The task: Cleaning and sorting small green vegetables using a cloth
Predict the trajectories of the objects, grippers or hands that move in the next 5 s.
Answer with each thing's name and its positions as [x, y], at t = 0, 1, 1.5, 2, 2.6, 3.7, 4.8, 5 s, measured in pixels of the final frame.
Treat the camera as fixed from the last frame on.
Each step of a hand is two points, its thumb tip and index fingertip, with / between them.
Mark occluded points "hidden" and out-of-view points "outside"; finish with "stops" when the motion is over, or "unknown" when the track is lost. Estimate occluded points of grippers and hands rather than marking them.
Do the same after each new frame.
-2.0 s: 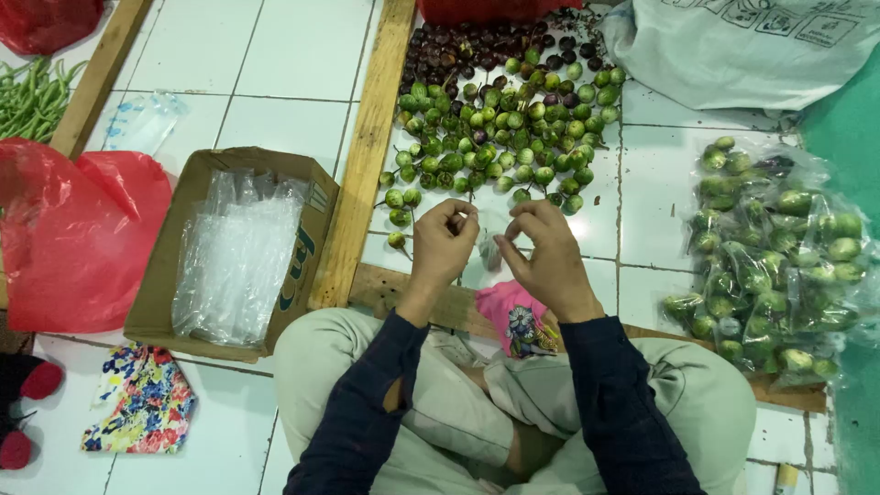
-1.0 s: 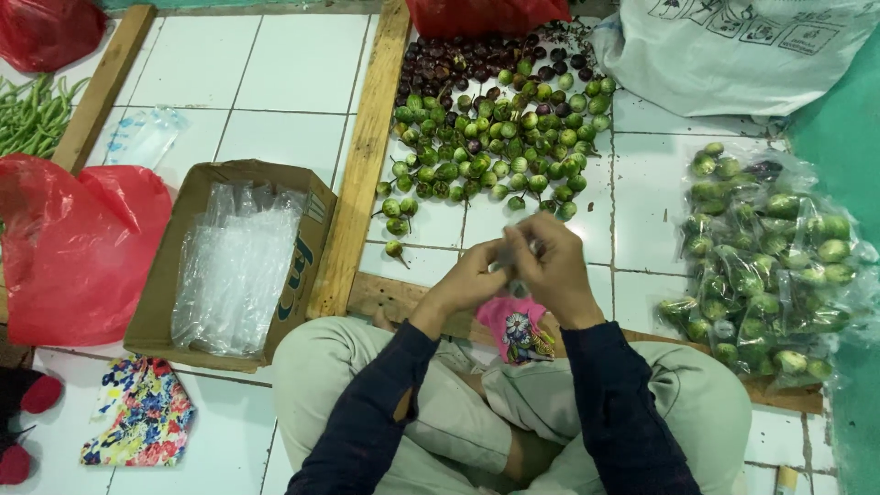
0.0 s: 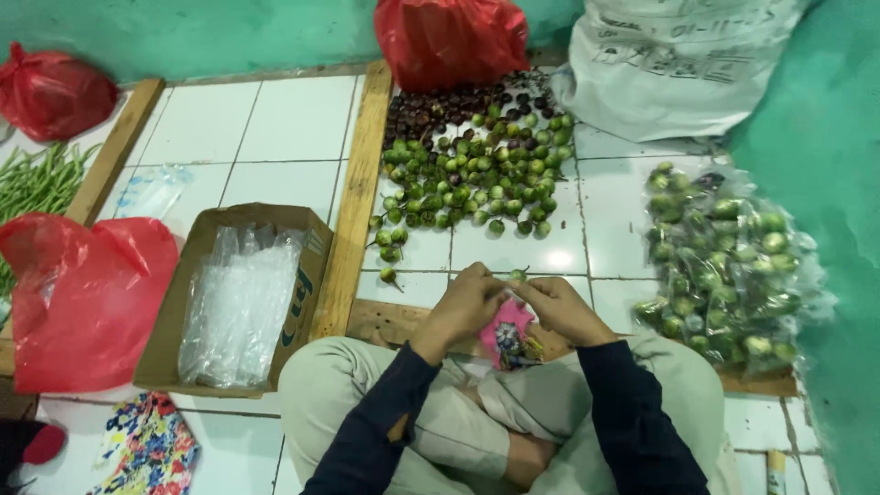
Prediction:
small clear bag of green eggplants: [506, 300] [522, 429] [524, 394] [617, 369] [794, 287] [800, 276] stops
pink cloth with floral patch: [507, 334] [507, 334] [507, 334] [507, 334] [507, 334] [507, 324] [476, 289] [477, 284]
left hand: [505, 298]/[504, 292] [497, 397]/[512, 386] [508, 365]/[512, 353] [574, 367]/[574, 348] [761, 281]/[728, 253] [510, 305]/[505, 292] [460, 272]/[469, 267] [464, 263]/[472, 260]
right hand: [511, 281]/[529, 311] [508, 371]/[509, 370] [522, 384]/[516, 363] [640, 332]/[638, 325] [809, 270]/[813, 286] [604, 293]/[601, 281] [464, 303]/[472, 290] [471, 283]/[478, 278]

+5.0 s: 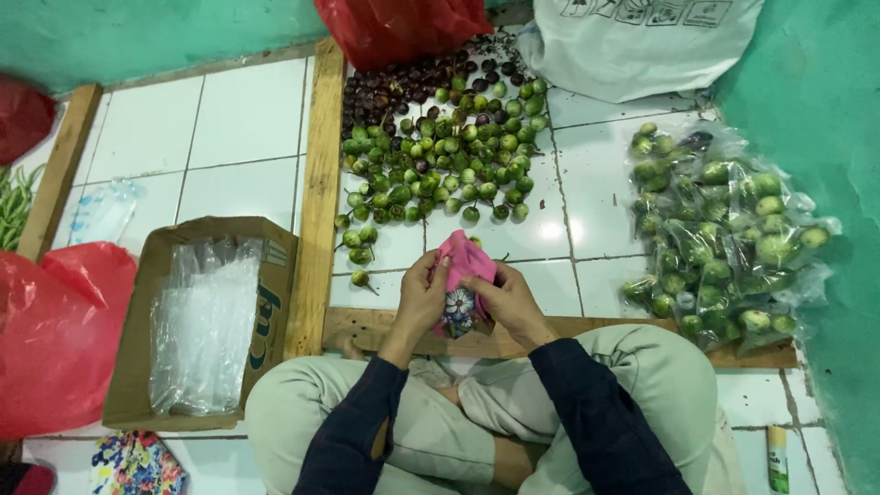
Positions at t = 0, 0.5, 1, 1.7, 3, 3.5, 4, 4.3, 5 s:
pink cloth with floral patch: [463, 279] [471, 282] [463, 322] [486, 294] [507, 251] [495, 262] [507, 243] [489, 255] [493, 243]
small round green eggplant: [470, 214] [470, 214] [470, 214] [473, 220] [476, 253] [473, 265] [479, 252] [467, 272] [470, 254]
left hand: [447, 259]/[456, 254] [441, 250]/[448, 254] [457, 243]/[456, 242] [482, 220]/[468, 209] [478, 260]/[475, 237] [485, 271]/[482, 252] [486, 264]/[476, 236] [481, 268]/[478, 247] [480, 266]/[470, 241]
right hand: [456, 280]/[464, 274] [458, 274]/[461, 287] [463, 318]/[466, 327] [484, 279]/[482, 287] [505, 240]/[496, 240] [495, 249]/[487, 265] [506, 235]/[492, 253] [477, 250]/[477, 254] [480, 242]/[469, 245]

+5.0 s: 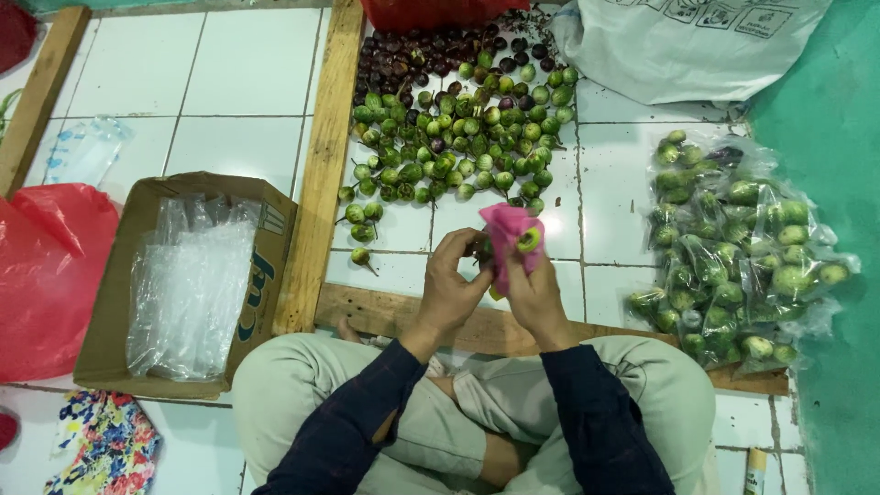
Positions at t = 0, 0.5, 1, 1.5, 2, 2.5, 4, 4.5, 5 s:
pink cloth with floral patch: [512, 242] [509, 254] [524, 245] [516, 253] [507, 254] [532, 249] [524, 257] stops
small round green eggplant: [483, 249] [483, 268] [489, 248] [485, 260] [477, 260] [495, 244] [497, 256] stops
right hand: [501, 240]/[488, 241] [500, 248]/[492, 256] [531, 243]/[505, 240] [490, 250]/[489, 245] [509, 237]/[484, 244] [527, 237]/[519, 241] [518, 240]/[509, 240] [519, 248]/[512, 253] [516, 243]/[507, 251]

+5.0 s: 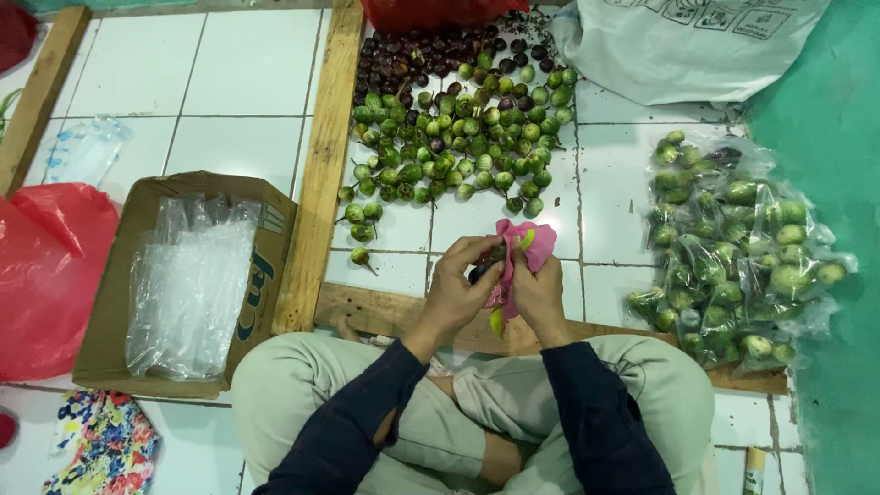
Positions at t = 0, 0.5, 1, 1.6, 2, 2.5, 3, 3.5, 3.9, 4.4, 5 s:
pink cloth with floral patch: [520, 258] [517, 256] [510, 254] [521, 244] [514, 251] [521, 251] [513, 251] [515, 252] [518, 249] [526, 246] [494, 237]
left hand: [502, 266]/[504, 240] [500, 269]/[500, 240] [496, 276]/[496, 237] [495, 270]/[490, 237] [498, 271]/[497, 245] [501, 271]/[502, 243] [494, 273]/[498, 242] [502, 272]/[499, 243] [484, 243]/[483, 237] [475, 243]/[481, 246] [478, 237]/[480, 236]
right hand: [515, 243]/[506, 251] [514, 253]/[508, 259] [494, 249]/[495, 253] [514, 247]/[496, 261] [508, 254]/[504, 268] [503, 247]/[501, 251] [500, 249]/[495, 253] [504, 250]/[498, 260] [498, 244]/[492, 249] [516, 242]/[513, 242] [482, 262]/[478, 259]

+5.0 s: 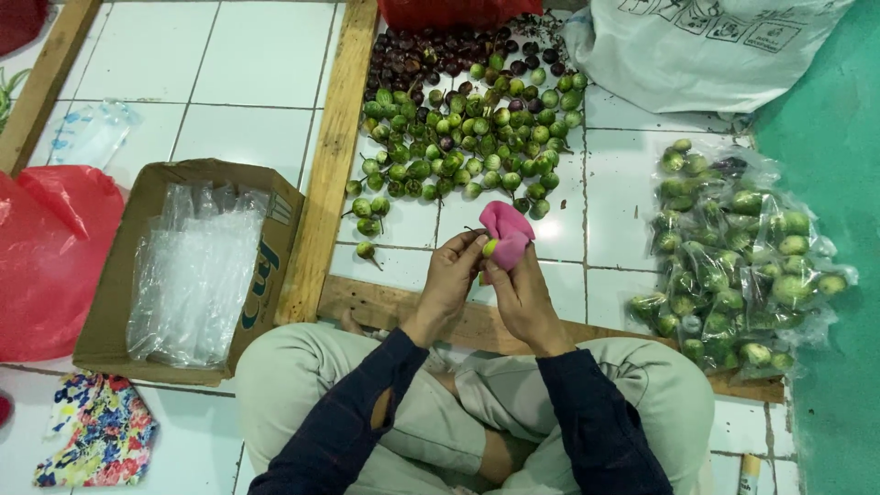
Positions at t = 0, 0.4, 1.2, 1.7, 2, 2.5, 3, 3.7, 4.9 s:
pink cloth with floral patch: [506, 237] [508, 243] [517, 257] [515, 264] [511, 266] [511, 270] [514, 270] stops
small round green eggplant: [488, 246] [497, 240] [496, 247] [502, 254] [499, 249] [499, 250] [501, 252] [505, 253] [509, 255]
left hand: [487, 236]/[489, 235] [499, 249]/[494, 238] [487, 241]/[499, 240] [512, 270]/[508, 238] [509, 263]/[504, 230] [508, 263]/[503, 237] [508, 267]/[508, 233] [510, 267]/[505, 237] [505, 268]/[514, 240]
right hand: [493, 261]/[489, 257] [513, 246]/[501, 239] [522, 240]/[504, 259] [514, 245]/[502, 258] [506, 250]/[503, 261] [507, 244]/[500, 259] [509, 239]/[500, 256] [519, 234]/[500, 254] [517, 246]/[505, 269]

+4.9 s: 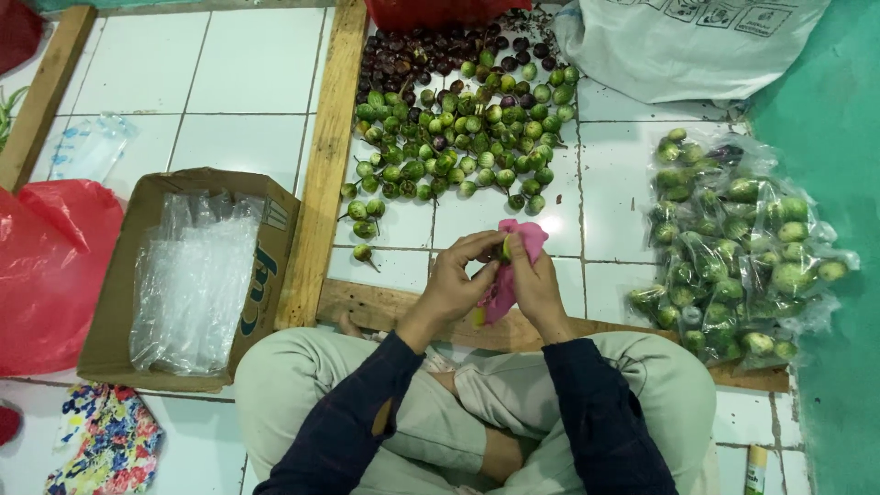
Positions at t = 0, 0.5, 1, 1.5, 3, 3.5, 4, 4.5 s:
pink cloth with floral patch: [512, 263] [515, 263] [508, 277] [468, 326] [542, 279] [528, 324] [542, 359] [521, 387]
small round green eggplant: [502, 250] [502, 252] [491, 251] [457, 266] [474, 260] [474, 260] [474, 260] hidden
small round pale green eggplant: hidden hidden hidden [503, 260] [524, 272] [517, 313] [507, 314] [494, 285]
left hand: [498, 264]/[506, 235] [503, 264]/[507, 236] [490, 262]/[491, 241] [460, 275]/[455, 256] [527, 288]/[522, 262] [523, 344]/[515, 317] [503, 335]/[511, 327] [479, 302]/[498, 302]
right hand: [510, 241]/[500, 264] [513, 244]/[501, 255] [499, 262]/[489, 276] [472, 359]/[477, 349] [545, 254]/[536, 264] [529, 308]/[519, 302] [554, 352]/[539, 342] [502, 397]/[516, 388]

